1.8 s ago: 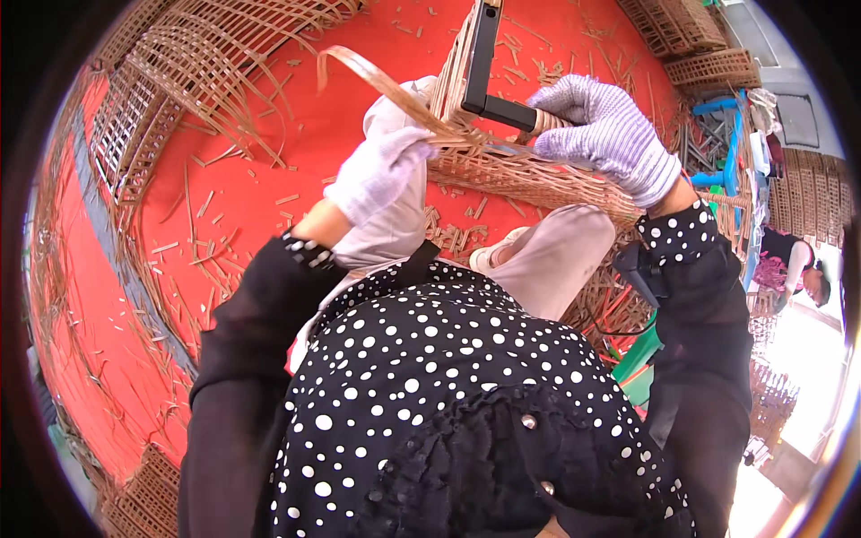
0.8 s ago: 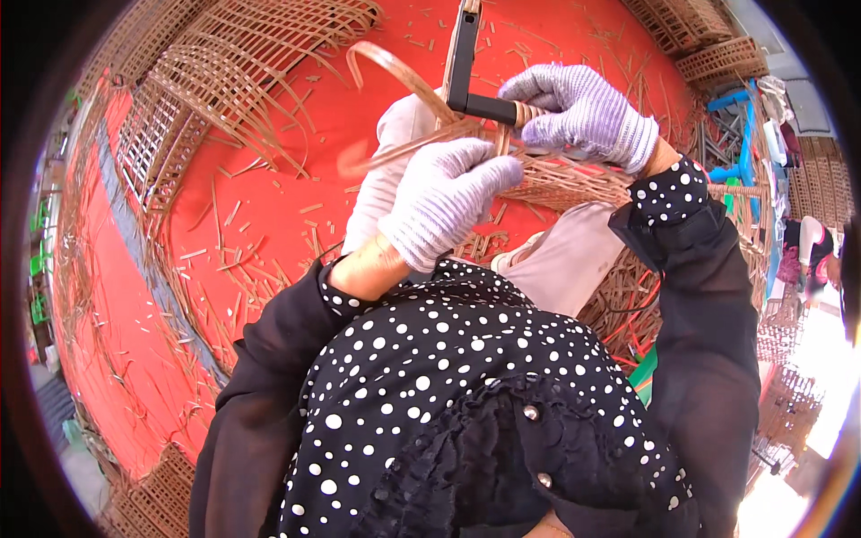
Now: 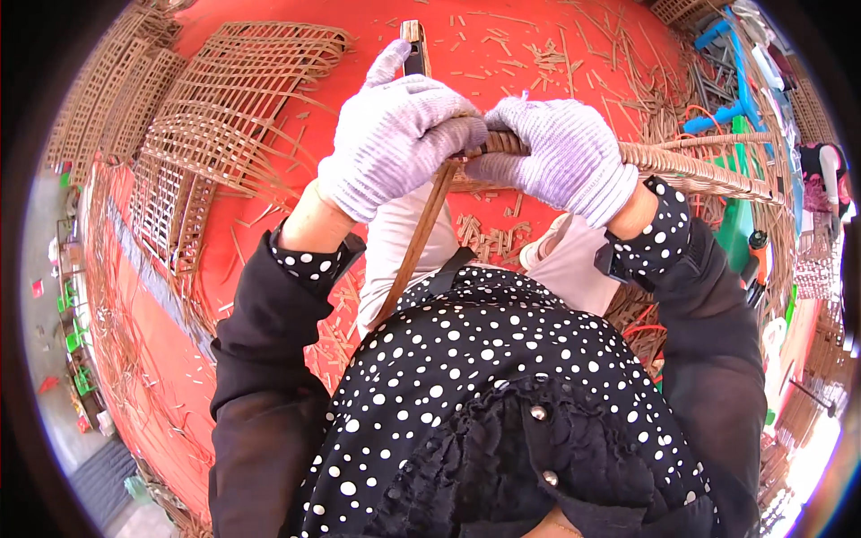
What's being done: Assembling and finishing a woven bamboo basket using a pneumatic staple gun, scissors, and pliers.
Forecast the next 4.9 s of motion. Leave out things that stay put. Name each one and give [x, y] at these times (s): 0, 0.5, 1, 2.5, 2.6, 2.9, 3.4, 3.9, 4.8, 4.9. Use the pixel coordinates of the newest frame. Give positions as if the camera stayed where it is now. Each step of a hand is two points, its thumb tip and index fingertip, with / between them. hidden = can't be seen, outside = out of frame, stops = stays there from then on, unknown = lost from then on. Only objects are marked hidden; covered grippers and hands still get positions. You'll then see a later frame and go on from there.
woven basket with black metal frame: [632, 161] [690, 168] [638, 164] [585, 124] [585, 123] [572, 114] [597, 138] [633, 149] [620, 155] [628, 155]
orange pneumatic staple gun: [759, 262] [759, 262] [749, 282] [603, 151] [599, 148] [526, 108] [761, 208] [757, 287] [749, 275] [749, 275]
left hand: [468, 130]/[468, 120] [514, 133]/[503, 133] [502, 143]/[484, 146] [534, 138]/[534, 135] [532, 139]/[533, 137] [501, 146]/[535, 130] [518, 165]/[524, 116] [468, 133]/[509, 103] [499, 117]/[503, 67] [509, 117]/[511, 60]
right hand: [469, 171]/[494, 131] [557, 166]/[573, 140] [737, 264]/[744, 272] [676, 280]/[675, 227] [675, 279]/[672, 225] [674, 267]/[661, 215] [764, 288]/[755, 275] [741, 275]/[743, 286] [724, 370]/[723, 374] [734, 368]/[732, 370]

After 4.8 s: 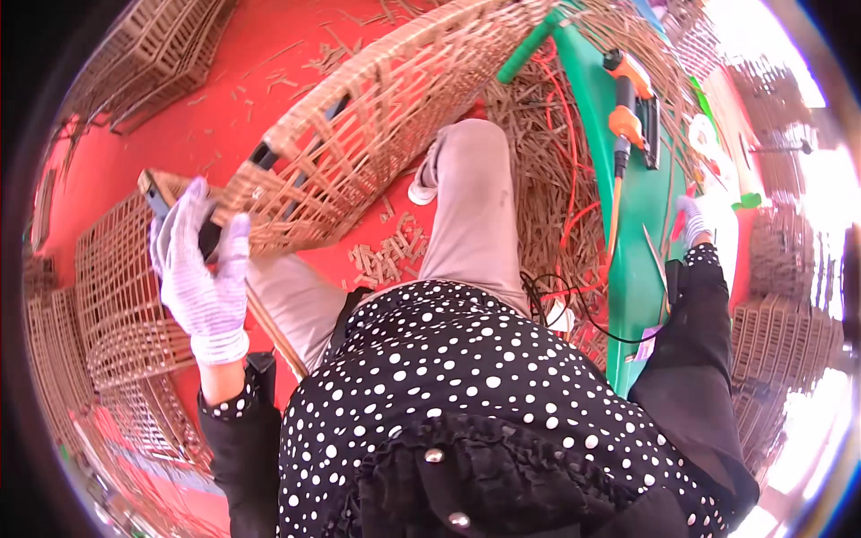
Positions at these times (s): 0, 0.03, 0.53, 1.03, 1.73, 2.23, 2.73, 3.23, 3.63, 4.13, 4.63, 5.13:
woven basket with black metal frame: [363, 134] [368, 128] [261, 193] [232, 206] [267, 188] [301, 168] [302, 183] [273, 209] [284, 215] [248, 200] [240, 209] [256, 239]
red-handled scissors: [685, 211] [698, 201] [348, 135] [315, 149] [517, 15] [657, 247] hidden hidden hidden hidden hidden hidden
left hand: [236, 219]/[201, 185] [242, 211]/[200, 174] [273, 234]/[190, 191] [276, 243]/[190, 200] [231, 267]/[192, 194] [244, 221]/[224, 193] [207, 222]/[181, 212] [160, 282]/[145, 329] [261, 208]/[215, 189] [220, 172]/[184, 154] [269, 231]/[205, 205] [273, 253]/[216, 234]
right hand: [675, 200]/[677, 204] [682, 192]/[682, 194] [408, 115]/[325, 63] [367, 136]/[276, 98] [498, 41]/outside [654, 214]/[672, 208] [186, 185]/[215, 172] [177, 174]/[193, 190] [184, 108]/[189, 179] [159, 83]/[198, 102] [129, 162]/[163, 222] [72, 203]/[103, 235]

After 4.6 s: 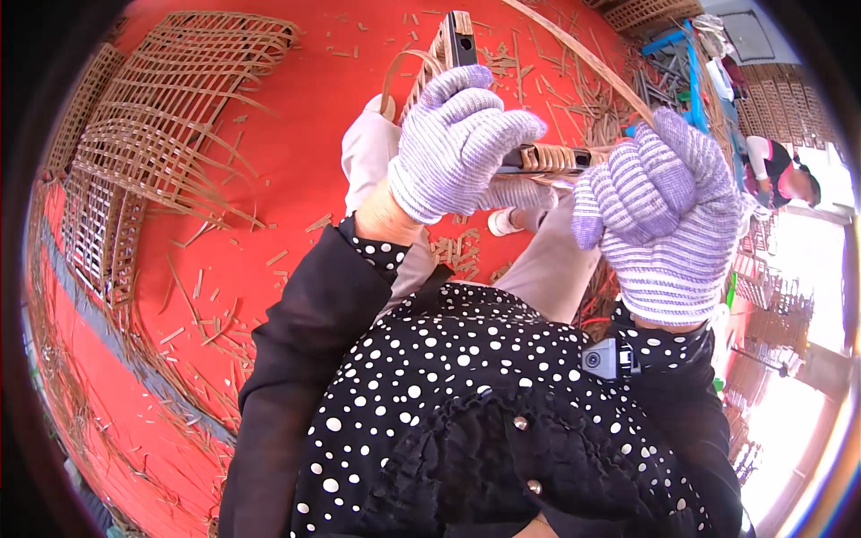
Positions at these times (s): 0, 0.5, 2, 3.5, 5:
woven basket with black metal frame: [545, 161] [563, 204] [564, 191] [554, 207] [517, 200]
left hand: [529, 193]/[534, 127] [538, 217]/[550, 168] [509, 212]/[527, 170] [544, 216]/[534, 204] [446, 152]/[412, 117]
right hand: [670, 105]/[694, 204] [648, 30]/[669, 123] [524, 103]/[522, 79] [525, 182]/[499, 146] [516, 184]/[507, 153]

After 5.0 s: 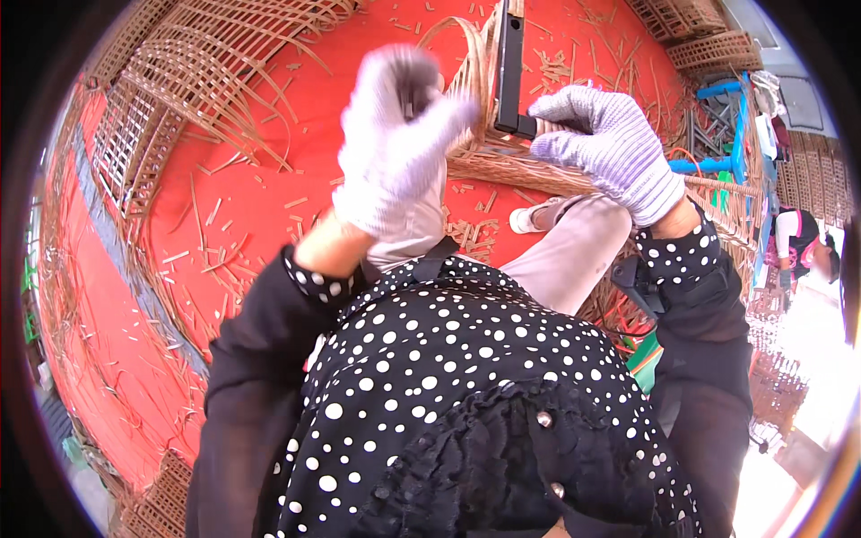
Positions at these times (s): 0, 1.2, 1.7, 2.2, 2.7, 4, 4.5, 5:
woven basket with black metal frame: [538, 164] [556, 185] [579, 194] [564, 196] [545, 183] [566, 191] [572, 197] [641, 211]
left hand: [477, 96]/[453, 60] [520, 183]/[494, 173] [569, 188]/[539, 223] outside/[568, 7] [512, 172]/[485, 130] [542, 171]/[518, 168] [529, 169]/[517, 207] [542, 214]/[525, 235]
right hand: [539, 147]/[536, 119] [549, 162]/[508, 120] [534, 155]/[527, 102] [526, 152]/[524, 111] [537, 155]/[527, 125] [527, 144]/[506, 111] [545, 167]/[536, 118] [520, 197]/[513, 176]

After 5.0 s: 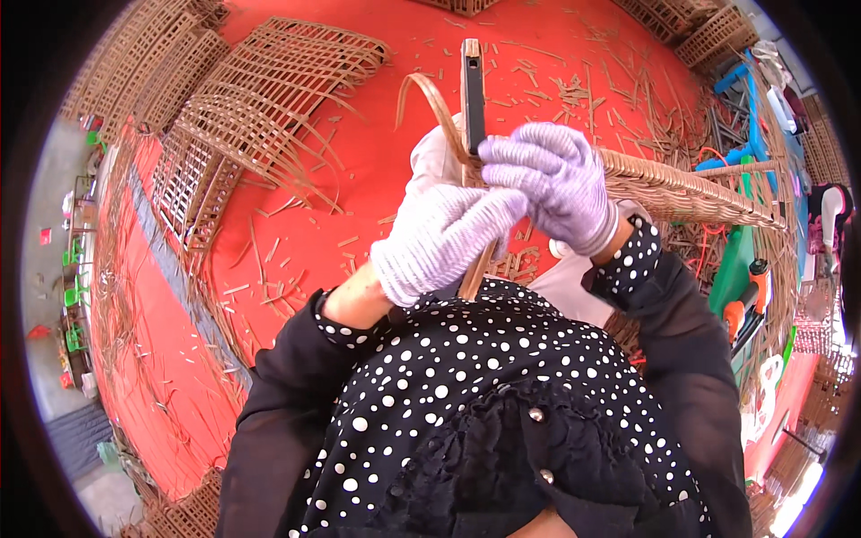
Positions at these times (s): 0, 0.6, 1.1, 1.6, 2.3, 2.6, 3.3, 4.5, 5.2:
woven basket with black metal frame: [619, 186] [587, 159] [578, 143] [595, 157] [665, 123] [630, 109] [604, 95] [604, 86] [618, 86]
orange pneumatic staple gun: [748, 301] [748, 301] [748, 301] [748, 301] [748, 301] [749, 290] [760, 249] [561, 163] [602, 132]
left hand: [508, 199]/[507, 225] [500, 160]/[511, 133] [499, 159]/[508, 126] [521, 169]/[536, 122] [546, 113]/[553, 88] [521, 84]/[534, 63] [522, 29]/[530, 31] [518, 36]/[529, 32] [527, 33]/[520, 33]
right hand: [506, 197]/[490, 177] [497, 228]/[496, 220] [511, 216]/[512, 214] [573, 167]/[569, 202] [638, 119]/[629, 110] [750, 275]/[760, 270] [748, 267]/[744, 258] [573, 160]/[552, 146] [572, 178]/[589, 146]

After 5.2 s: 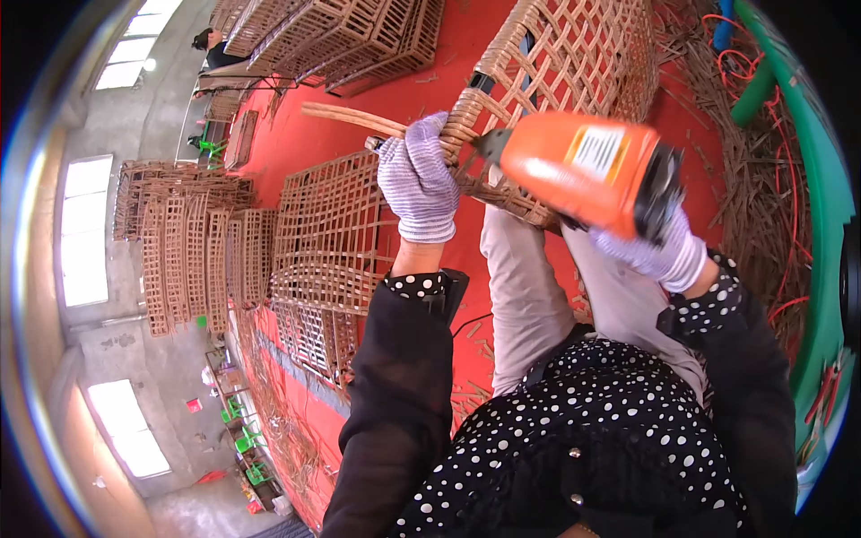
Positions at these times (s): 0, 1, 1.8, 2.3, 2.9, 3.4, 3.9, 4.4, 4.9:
woven basket with black metal frame: [565, 81] [608, 51] [495, 84] [496, 91] [524, 73] [516, 102] [511, 113] [573, 122] [577, 146]
red-handled scissors: [823, 397] hidden hidden [817, 279] [535, 120] [474, 106] [467, 99] hidden hidden
left hand: [429, 127]/[433, 117] [529, 170]/[484, 145] [576, 172]/[519, 130] [572, 188]/[516, 141] [517, 164]/[441, 100] [489, 152]/[418, 97] [493, 163]/[418, 100] [508, 213]/[464, 184] [515, 195]/[489, 180]

